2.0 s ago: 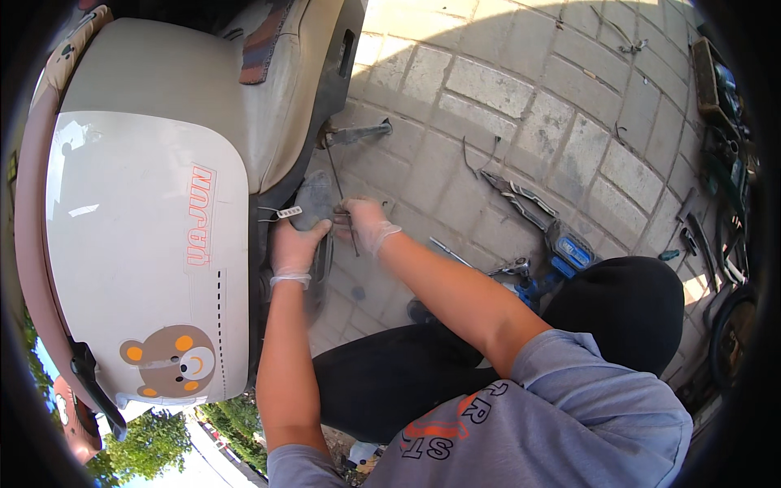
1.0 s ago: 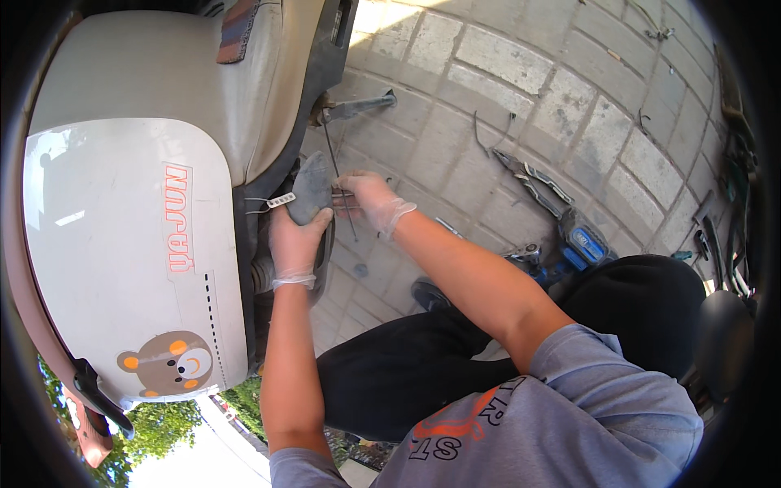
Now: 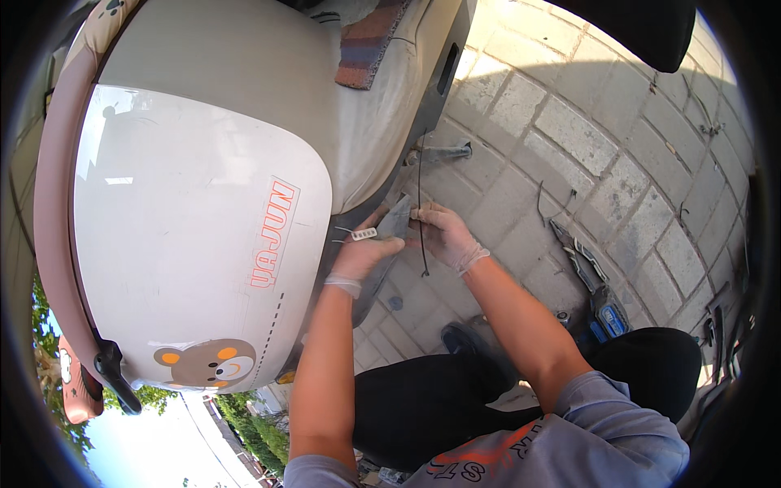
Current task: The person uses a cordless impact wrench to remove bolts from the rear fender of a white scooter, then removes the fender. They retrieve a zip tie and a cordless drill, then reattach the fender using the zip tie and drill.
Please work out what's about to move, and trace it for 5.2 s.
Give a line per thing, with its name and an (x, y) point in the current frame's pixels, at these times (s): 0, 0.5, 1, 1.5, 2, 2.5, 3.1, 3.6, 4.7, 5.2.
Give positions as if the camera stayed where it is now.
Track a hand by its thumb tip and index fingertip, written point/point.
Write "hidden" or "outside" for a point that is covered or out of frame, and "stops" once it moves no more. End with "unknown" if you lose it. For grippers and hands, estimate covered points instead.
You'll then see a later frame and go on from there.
gray plastic fender cover: (384, 244) (392, 227) (393, 229) (398, 236) (396, 236) (384, 234) (372, 259) (374, 259) (367, 261) (367, 262)
black zip tie: (420, 207) (424, 210) (422, 212) (430, 218) (430, 215) (417, 214) (403, 211) (392, 209) (417, 221) (384, 196)
left hand: (399, 241)/(389, 209) (407, 247)/(391, 227) (408, 249)/(383, 243) (412, 251)/(385, 238) (412, 255)/(386, 238) (399, 248)/(381, 256) (383, 234)/(368, 227) (381, 227)/(366, 218) (372, 222)/(355, 206) (374, 227)/(361, 218)
right hand: (421, 211)/(417, 212) (426, 213)/(417, 210) (424, 212)/(418, 210) (435, 218)/(426, 214) (434, 217)/(427, 215) (421, 212)/(415, 212) (404, 211)/(402, 212) (391, 216)/(389, 217) (444, 235)/(440, 230) (390, 210)/(381, 204)

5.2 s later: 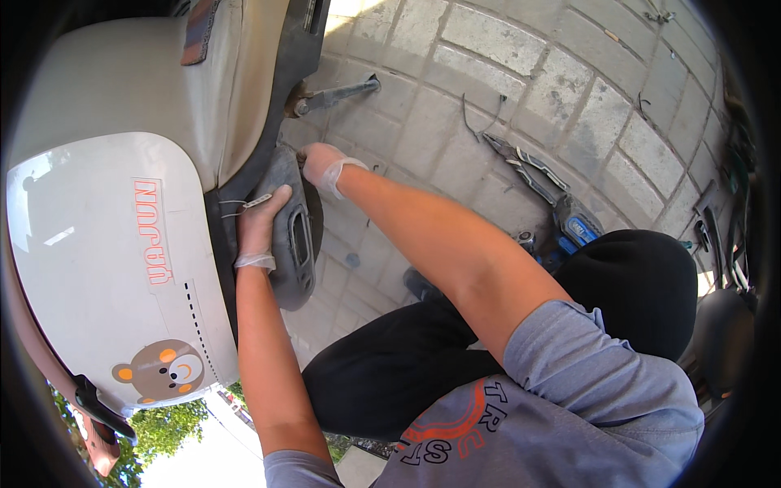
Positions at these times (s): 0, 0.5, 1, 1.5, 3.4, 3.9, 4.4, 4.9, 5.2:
gray plastic fender cover: (293, 227) (294, 229) (291, 230) (290, 231) (275, 227) (281, 227) (273, 222) (259, 215) (261, 214)
black zip tie: (299, 155) hidden hidden hidden (361, 268) (358, 287) (356, 290) (315, 269) (310, 266)
left hand: (286, 189)/(277, 184) (287, 190)/(272, 180) (284, 188)/(267, 179) (281, 185)/(255, 173) (231, 182)/(238, 190) (228, 179)/(223, 181) (225, 168)/(244, 169) (226, 174)/(247, 175) (228, 176)/(247, 177)
right hand: (307, 167)/(299, 164) (309, 180)/(302, 175) (314, 195)/(313, 193) unknown

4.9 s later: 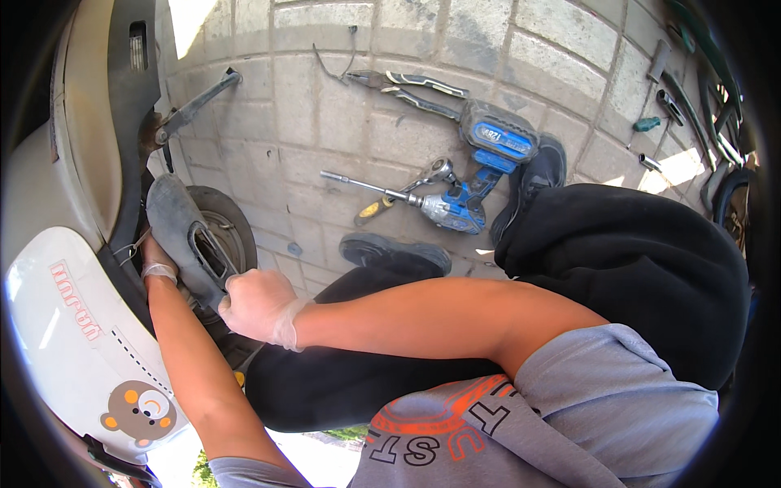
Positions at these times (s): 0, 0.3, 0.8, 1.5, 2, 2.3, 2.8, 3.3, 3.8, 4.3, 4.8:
black zip tie: (217, 279) (214, 278) (220, 282) (209, 274) (211, 252) hidden hidden hidden hidden hidden (271, 239)
left hand: (149, 218)/(167, 210) (149, 220)/(167, 213) (152, 215)/(169, 208) (154, 212)/(170, 207) (159, 213)/(173, 211) (163, 226)/(164, 228) (159, 242)/(157, 240) (168, 251)/(166, 248) (164, 246)/(162, 244) (166, 247)/(162, 242) (222, 284)/(196, 268)
right hand: (230, 300)/(242, 304) (221, 300)/(234, 306) (229, 298)/(240, 304) (213, 301)/(225, 305) (227, 259)/(236, 254) (211, 264)/(225, 260) (200, 263)/(214, 259) (201, 259)/(218, 260) (195, 242)/(207, 246) (198, 242)/(211, 244) (316, 238)/(321, 239)

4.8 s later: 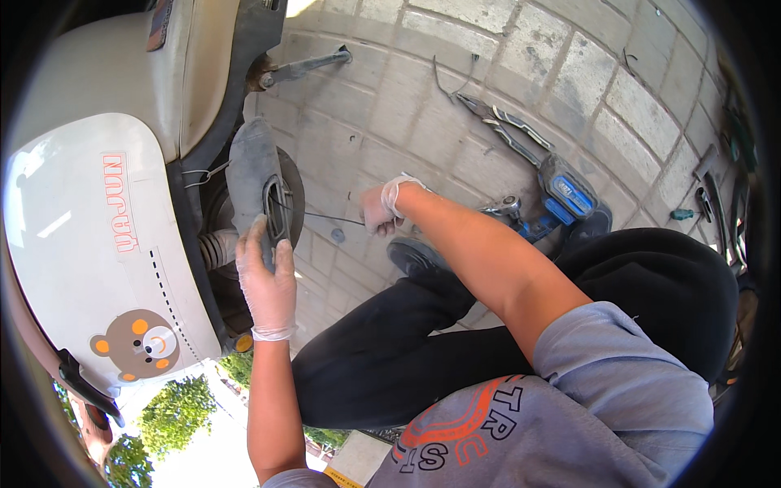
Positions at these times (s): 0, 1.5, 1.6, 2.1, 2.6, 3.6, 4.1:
gray plastic fender cover: (261, 198) (301, 155) (302, 155) (301, 179) (301, 170) (297, 179) (298, 173)
black zip tie: (332, 218) (308, 92) (307, 93) (303, 96) (304, 97) (299, 105) (297, 103)
left hand: (283, 244)/(259, 220) (306, 213)/(256, 179) (307, 216)/(269, 185) (307, 228)/(293, 227) (301, 235)/(287, 241) (295, 240)/(279, 247) (301, 240)/(282, 247)
right hand: (376, 231)/(380, 233) (285, 106)/(296, 111) (285, 108)/(294, 112) (290, 121)/(288, 120) (290, 127)/(287, 115) (284, 133)/(277, 117) (285, 129)/(277, 112)

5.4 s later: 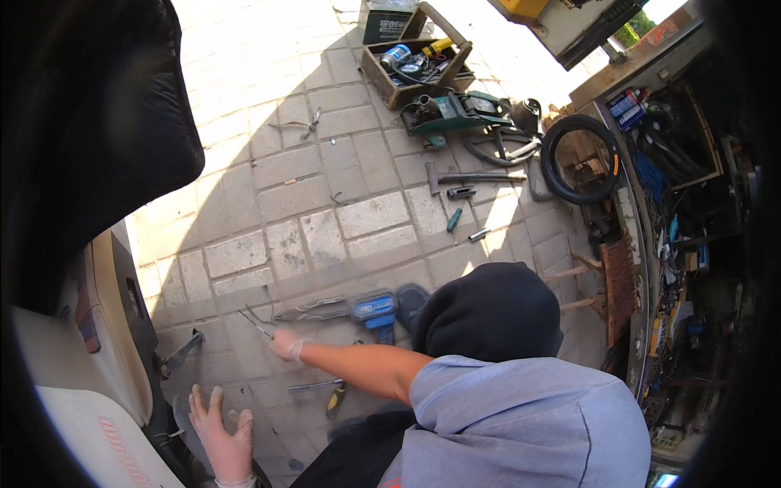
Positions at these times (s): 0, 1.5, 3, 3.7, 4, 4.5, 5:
gray plastic fender cover: (195, 437) (218, 459) hidden hidden hidden hidden hidden
black zip tie: (260, 327) (266, 359) hidden (689, 408) (677, 335) (631, 348) (670, 309)
left hand: (248, 414)/(217, 390) (342, 430)/(319, 414) unknown
right hand: (268, 344)/(275, 345) (272, 368)/(276, 370) unknown

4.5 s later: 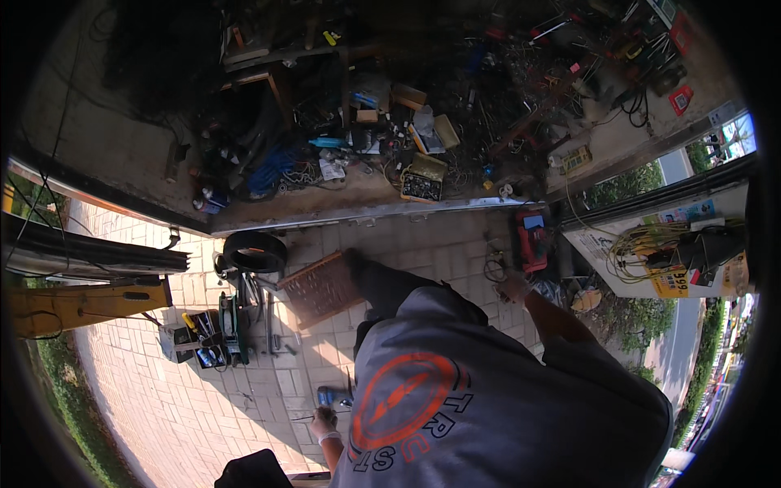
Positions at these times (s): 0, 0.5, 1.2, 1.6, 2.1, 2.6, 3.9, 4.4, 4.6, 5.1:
black zip tie: (317, 417) (308, 407) (355, 199) (377, 202) (397, 205) (399, 204) (388, 144) (377, 104) (373, 89) (363, 51)
yellow tin box of screws: (423, 181) (423, 181) (423, 181) (422, 186) (421, 196) (419, 198) (422, 179) (414, 67) (390, 56) (358, 60)
left hand: (315, 405)/(322, 405) (308, 396)/(317, 393) (375, 204)/(377, 208) (400, 171)/(403, 180) (400, 209)/(393, 209) (397, 205)/(393, 205) (380, 130)/(389, 141) (359, 42)/(357, 43) (351, 52)/(349, 51) (356, 50)/(345, 54)
right hand: (496, 288)/(498, 294) (454, 260)/(457, 265) (450, 190)/(449, 184) (442, 188)/(442, 182) (436, 202)/(441, 194) (437, 200)/(437, 204) (432, 182)/(432, 186) (430, 67)/(426, 71) (403, 52)/(402, 57) (368, 52)/(371, 55)

